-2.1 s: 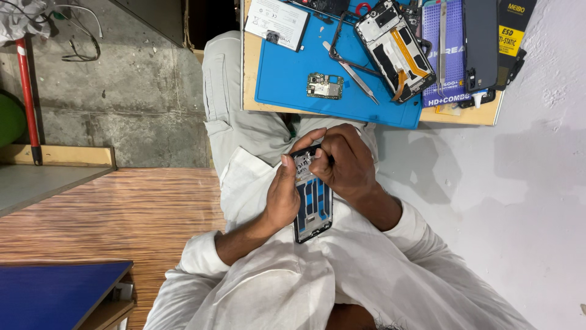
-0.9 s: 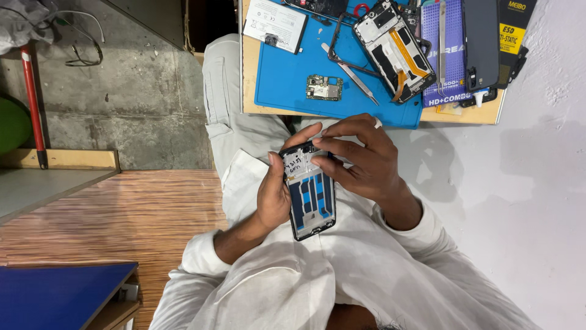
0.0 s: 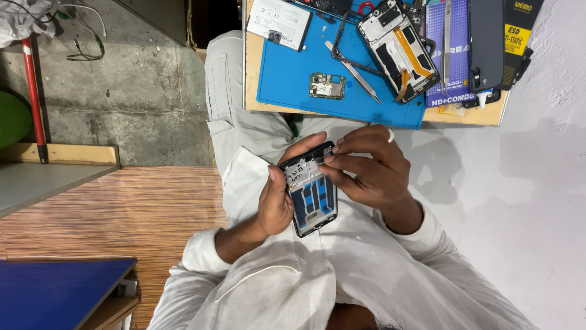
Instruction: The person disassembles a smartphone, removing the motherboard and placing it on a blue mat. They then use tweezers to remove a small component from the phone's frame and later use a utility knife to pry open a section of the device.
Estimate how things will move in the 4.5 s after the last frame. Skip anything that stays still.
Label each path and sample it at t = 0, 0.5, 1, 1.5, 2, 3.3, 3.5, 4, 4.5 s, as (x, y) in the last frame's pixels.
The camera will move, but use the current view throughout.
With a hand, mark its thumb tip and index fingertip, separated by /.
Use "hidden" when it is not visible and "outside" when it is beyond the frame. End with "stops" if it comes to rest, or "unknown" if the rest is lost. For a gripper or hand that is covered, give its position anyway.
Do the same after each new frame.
phone frame with blue adhesive strips: (311, 190) (308, 190) (298, 186) (278, 172) (294, 160) (302, 173) (283, 157) (271, 167) (296, 166)
small metal bracket: hidden (323, 164) (307, 133) (294, 107) (282, 84) stops
metal tweezers: (353, 72) (353, 72) (353, 72) (353, 72) (358, 75) (328, 127) (324, 134) (362, 142) (415, 152)
left hand: (269, 168)/(319, 138) (269, 158)/(317, 138) (258, 141)/(305, 122) (225, 139)/(268, 112) (252, 116)/(290, 101) (292, 123)/(314, 112) (259, 117)/(276, 101) (240, 124)/(256, 112) (274, 114)/(293, 106)
right hand: (317, 169)/(332, 161) (321, 170)/(332, 162) (342, 104)/(347, 92) (296, 89)/(297, 84) (372, 100)/(374, 86) (415, 134)/(376, 96) (367, 119)/(363, 110) (307, 143)/(308, 136) (421, 145)/(402, 139)

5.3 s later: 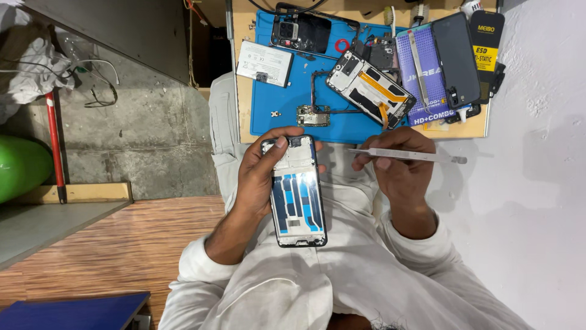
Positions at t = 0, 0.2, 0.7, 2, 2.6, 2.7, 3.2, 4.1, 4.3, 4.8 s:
phone frame with blue adhesive strips: (296, 192) (297, 194) (297, 201) (297, 214) (299, 212) (300, 208) (304, 213) (293, 204) (296, 200) (288, 204)
metal tweezers: (407, 156) (394, 159) (381, 184) (390, 188) (384, 181) (386, 174) (388, 180) (412, 165) (415, 164) (488, 115)
left hand: (283, 138)/(302, 130) (287, 139)/(308, 132) (288, 148)/(311, 138) (290, 156)/(313, 149) (289, 156)/(311, 147) (288, 155)/(309, 147) (293, 160)/(315, 148) (280, 148)/(304, 138) (282, 151)/(305, 137) (261, 149)/(298, 138)
right hand: (382, 157)/(378, 146) (357, 157)/(364, 148) (334, 160)/(347, 155) (346, 164)/(357, 160) (338, 158)/(350, 155) (341, 155)/(351, 152) (339, 158)/(352, 153) (383, 149)/(394, 142) (383, 149)/(393, 141) (445, 129)/(455, 118)

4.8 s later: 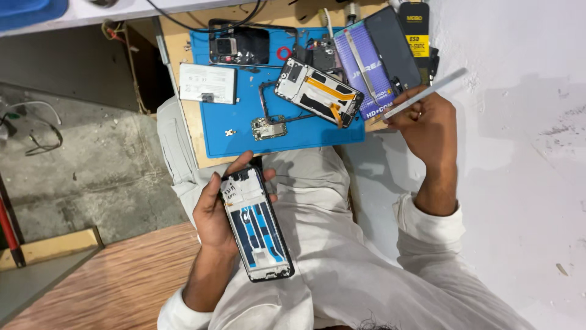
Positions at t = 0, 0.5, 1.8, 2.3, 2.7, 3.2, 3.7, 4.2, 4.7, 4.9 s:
phone frame with blue adhesive strips: (255, 224) (279, 241) (188, 214) (190, 210) (193, 212) (204, 198) (169, 236) (196, 199) (208, 181) (204, 183)
metal tweezers: (423, 94) (385, 79) (366, 59) stops
dark smartphone: (394, 50) (394, 50) (394, 50) (394, 50) (394, 50) (394, 50) (394, 50) (358, 30) (384, 34) (420, 32)
left hand: (214, 175)/(252, 154) (222, 195)/(286, 180) (112, 187)/(164, 142) (114, 183)/(167, 139) (124, 193)/(168, 154) (133, 208)/(173, 170) (97, 243)/(139, 193) (126, 190)/(176, 151) (146, 161)/(197, 130) (141, 163)/(194, 131)
right hand: (390, 113)/(397, 101) (393, 76)/(394, 67) (283, 128)/(289, 116) (285, 152)/(281, 144) (265, 163)/(258, 159) outside (284, 132)/(292, 137) (357, 75)/(384, 36) (381, 74)/(417, 39) (408, 72)/(450, 40)

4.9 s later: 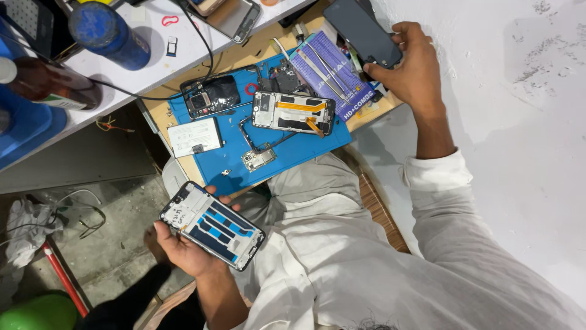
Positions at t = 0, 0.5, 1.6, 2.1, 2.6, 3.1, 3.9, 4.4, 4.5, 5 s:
phone frame with blue adhesive strips: (212, 225) (213, 221) (219, 225) (216, 229) (217, 226) (210, 230) (214, 175) (214, 164) (214, 165) (209, 160)
dark smartphone: (363, 33) (384, 25) (344, 49) (340, 55) stops
phone motherboard: (258, 158) (258, 158) (258, 158) (258, 158) (258, 158) (258, 158) (255, 164) (266, 146) (275, 141) (294, 119)
left hand: (156, 224)/(192, 184) (155, 219)/(193, 180) (162, 222)/(196, 185) (160, 229)/(194, 190) (157, 226)/(196, 188) (153, 240)/(181, 200) (165, 177)/(185, 157) (186, 164)/(168, 155) (190, 164)/(165, 158) (201, 164)/(167, 158)
right hand: (368, 70)/(395, 28) (384, 65)/(420, 28) (359, 74)/(375, 53) (326, 89)/(331, 73) (321, 90)/(326, 77) (268, 165)/(267, 152) (255, 179)/(241, 159) (268, 152)/(254, 134) (285, 130)/(264, 122) (289, 108)/(280, 99)

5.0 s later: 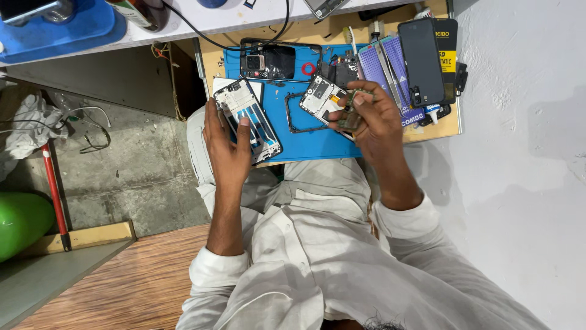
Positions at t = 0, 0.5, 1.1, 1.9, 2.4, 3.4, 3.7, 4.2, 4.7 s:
phone motherboard: (353, 110) hidden hidden (355, 118) (321, 144) (320, 159) (301, 157) (296, 154) (296, 153)
phone frame with orange flex cables: (335, 105) (335, 105) (338, 108) (328, 146) (327, 152) (323, 154) (323, 162) stops
left hand: (245, 120)/(211, 102) (258, 138)/(241, 117) (291, 144)/(278, 122) (311, 130)/(309, 112) (293, 136)/(306, 119) (291, 147)/(297, 119) (280, 159)/(296, 123) (290, 171)/(298, 125) (298, 177)/(297, 126)
right hand: (358, 97)/(350, 85) (329, 139)/(345, 86) (337, 131)/(345, 88) (342, 127)/(344, 106) (315, 167)/(306, 158) (312, 173)/(330, 142) (293, 181)/(305, 143) (291, 183)/(299, 150) (292, 182)/(294, 150)

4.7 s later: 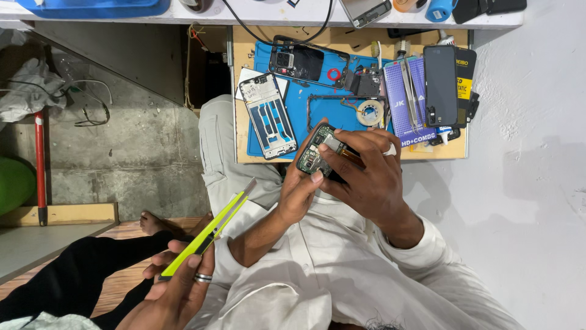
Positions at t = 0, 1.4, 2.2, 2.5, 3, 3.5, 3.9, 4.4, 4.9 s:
phone motherboard: (320, 151) (315, 150) (320, 159) (323, 164) (325, 164) (328, 160) (416, 119) (452, 127) (403, 128)
phone frame with orange flex cables: (341, 167) (336, 170) (341, 188) (342, 195) (342, 196) (342, 196) (348, 165) (397, 96) (376, 89)
left hand: (319, 174)/(322, 126) (305, 174)/(320, 126) (314, 191)/(325, 129) (320, 204)/(331, 135) (323, 203)/(336, 137) (321, 200)/(336, 138) (338, 171)/(341, 134) (389, 98)/(388, 76) (369, 92)/(355, 55)
right hand: (312, 179)/(322, 148) (306, 191)/(332, 137) (330, 183)/(331, 155) (334, 180)/(336, 160) (330, 181)/(338, 160) (342, 167)/(336, 156) (434, 117)/(427, 114) (467, 126)/(463, 114) (405, 130)/(411, 113)

